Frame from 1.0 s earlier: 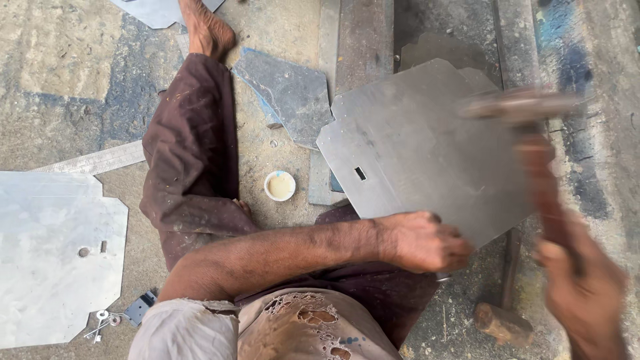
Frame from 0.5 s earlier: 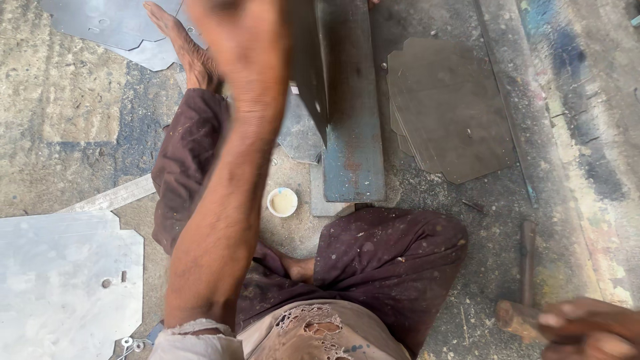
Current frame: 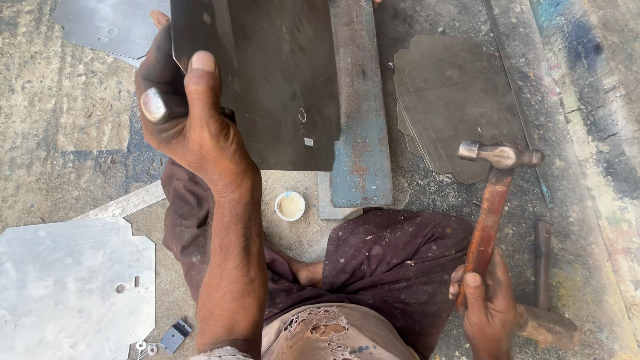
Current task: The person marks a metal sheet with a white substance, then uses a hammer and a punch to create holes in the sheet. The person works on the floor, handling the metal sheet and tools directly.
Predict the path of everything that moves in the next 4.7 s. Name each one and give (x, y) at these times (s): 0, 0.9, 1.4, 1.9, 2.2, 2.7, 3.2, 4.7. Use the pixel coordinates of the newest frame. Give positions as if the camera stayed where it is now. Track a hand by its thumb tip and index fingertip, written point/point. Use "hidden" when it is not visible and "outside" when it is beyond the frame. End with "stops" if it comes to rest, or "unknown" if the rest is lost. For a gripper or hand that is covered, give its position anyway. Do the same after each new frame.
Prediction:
notched steel sheet with slot and white circle mark: (270, 80) (355, 107) (349, 118) (351, 124) (352, 124) (354, 124) (361, 117) (361, 117)
ball-peen hammer with red handle: (494, 200) (442, 202) (416, 206) (404, 212) (402, 207) (402, 209) (451, 247) (486, 248)
steel punch: (154, 105) (275, 179) (289, 187) (290, 189) (289, 193) (286, 197) (273, 264) (380, 151)
left hand: (200, 64)/(177, 38) (298, 168)/(290, 168) (311, 185)/(302, 193) (313, 185)/(305, 194) (312, 189)/(304, 198) (310, 191)/(302, 204) (267, 250)/(277, 255) (371, 163)/(372, 155)
right hand: (471, 272)/(481, 240) (458, 270)/(470, 241) (448, 270)/(450, 238) (447, 274)/(444, 241) (445, 269)/(443, 237) (442, 273)/(443, 240) (437, 291)/(441, 284) (451, 297)/(453, 292)

